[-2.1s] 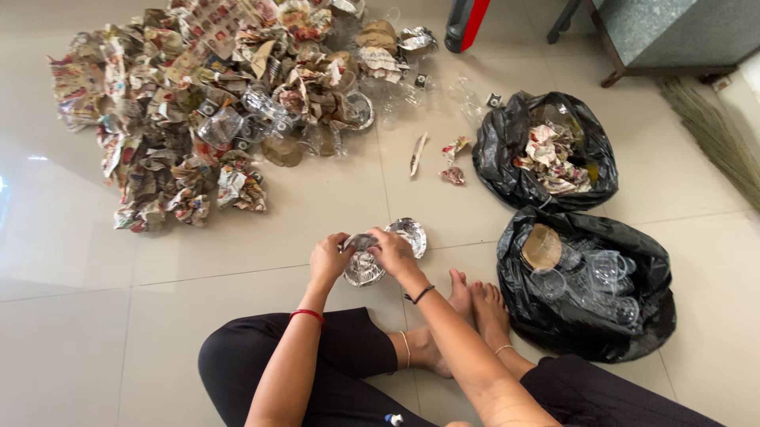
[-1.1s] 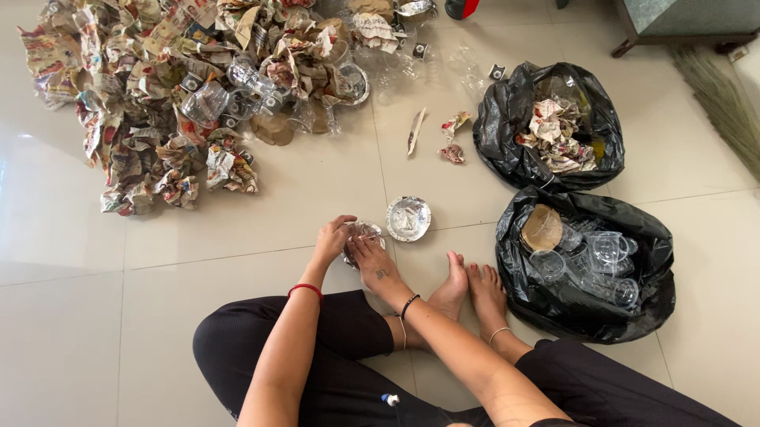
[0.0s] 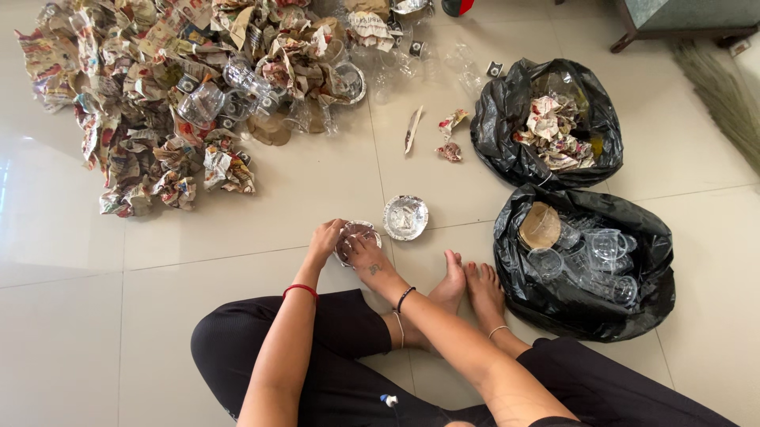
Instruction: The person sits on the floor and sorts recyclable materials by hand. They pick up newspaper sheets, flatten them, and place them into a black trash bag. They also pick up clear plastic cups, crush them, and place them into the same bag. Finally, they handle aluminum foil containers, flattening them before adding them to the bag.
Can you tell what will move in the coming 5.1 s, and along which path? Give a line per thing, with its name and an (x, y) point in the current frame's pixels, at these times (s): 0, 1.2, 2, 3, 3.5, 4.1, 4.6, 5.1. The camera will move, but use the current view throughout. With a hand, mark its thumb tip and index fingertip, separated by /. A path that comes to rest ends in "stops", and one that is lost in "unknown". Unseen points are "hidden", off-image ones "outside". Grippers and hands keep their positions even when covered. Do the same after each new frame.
left hand: (339, 224)/(347, 223) (341, 237)/(341, 228) (341, 243)/(345, 226) (344, 243)/(341, 227) (345, 242)/(344, 228) (347, 241)/(347, 237) stops
right hand: (358, 262)/(343, 245) (361, 260)/(347, 249) (363, 259)/(344, 242) (354, 251)/(351, 234) (364, 247)/(355, 233) (355, 242)/(361, 231) stops

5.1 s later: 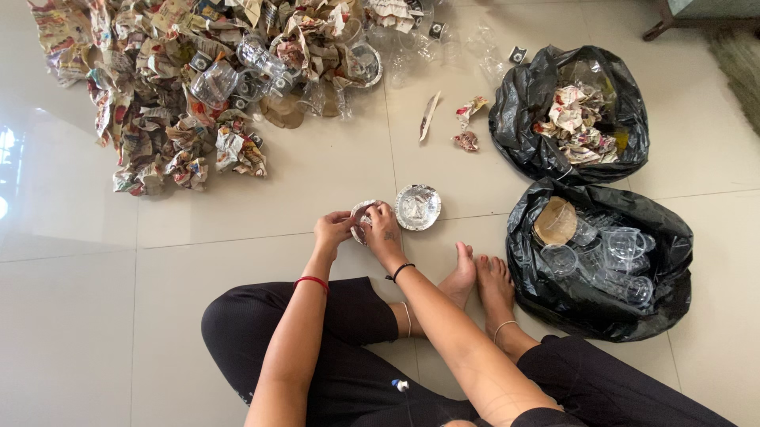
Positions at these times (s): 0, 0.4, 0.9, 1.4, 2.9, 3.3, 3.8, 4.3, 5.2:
crumpled aluminum foil bowl: (369, 219) (371, 221) (373, 221) (376, 220) (496, 179) (621, 174) (614, 194) (604, 202) (604, 194)
left hand: (354, 218)/(353, 215) (352, 218)/(353, 212) (352, 217)/(353, 210) (356, 206)/(348, 209) (467, 195)/(460, 183) (516, 203)/(511, 198) (540, 207)/(535, 182) (528, 200)/(528, 171) (373, 187)/(355, 161)
right hand: (362, 224)/(367, 214) (365, 230)/(363, 214) (371, 234)/(363, 222) (399, 235)/(398, 228) (500, 176)/(508, 168) (621, 168)/(630, 159) (613, 182)/(605, 177) (610, 194)/(610, 187) (463, 158)/(470, 153)

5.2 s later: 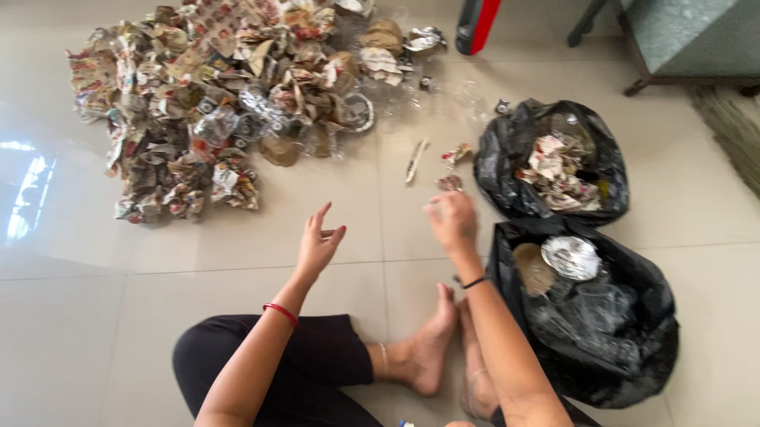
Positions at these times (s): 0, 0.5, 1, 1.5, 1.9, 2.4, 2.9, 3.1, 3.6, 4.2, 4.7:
clear plastic cup: (335, 146) (335, 146) (335, 191) (337, 229) (350, 229) (328, 244) (324, 245) (323, 246) (327, 240) (340, 255) (342, 261)
left hand: (343, 229)/(329, 204) (303, 201)/(299, 191) (316, 203)/(298, 179) (348, 240)/(353, 203) (343, 225)/(346, 205) (319, 208)/(326, 214) (296, 202)/(314, 217) (293, 202)/(312, 215) (305, 204)/(322, 209) (317, 217)/(327, 214) (319, 227)/(337, 230)
right hand: (428, 207)/(434, 203) (331, 163)/(352, 149) (325, 204)/(344, 185) (341, 236)/(334, 218) (367, 235)/(374, 234) (329, 265)/(327, 235) (313, 274)/(311, 252) (314, 285)/(312, 252) (329, 246)/(321, 224) (328, 271)/(323, 250) (316, 300)/(323, 251)

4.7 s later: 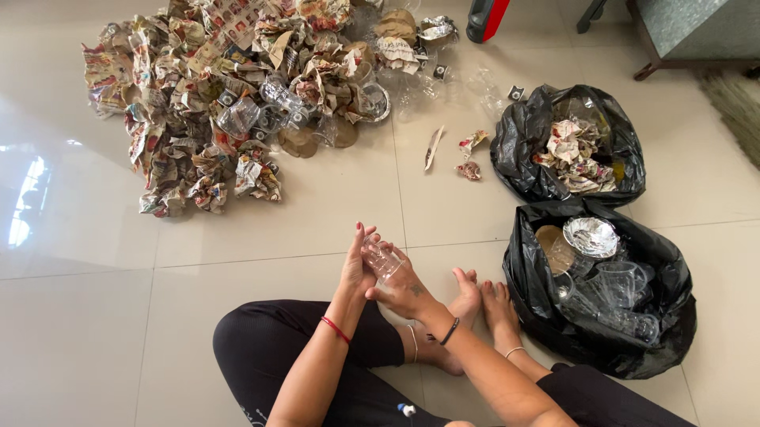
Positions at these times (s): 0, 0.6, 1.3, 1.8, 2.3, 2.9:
clear plastic cup: (381, 257) (383, 246) (374, 252) (379, 259) (382, 252) (399, 244)
left hand: (357, 224)/(373, 227) (361, 219)/(372, 215) (357, 217)/(365, 215) (357, 217)/(367, 217) (366, 221)/(375, 218) (385, 216)/(390, 217)
right hand: (365, 295)/(364, 248) (373, 262)/(368, 239) (390, 246)/(364, 236) (363, 281)/(366, 242) (370, 273)/(372, 245) (385, 274)/(388, 231)

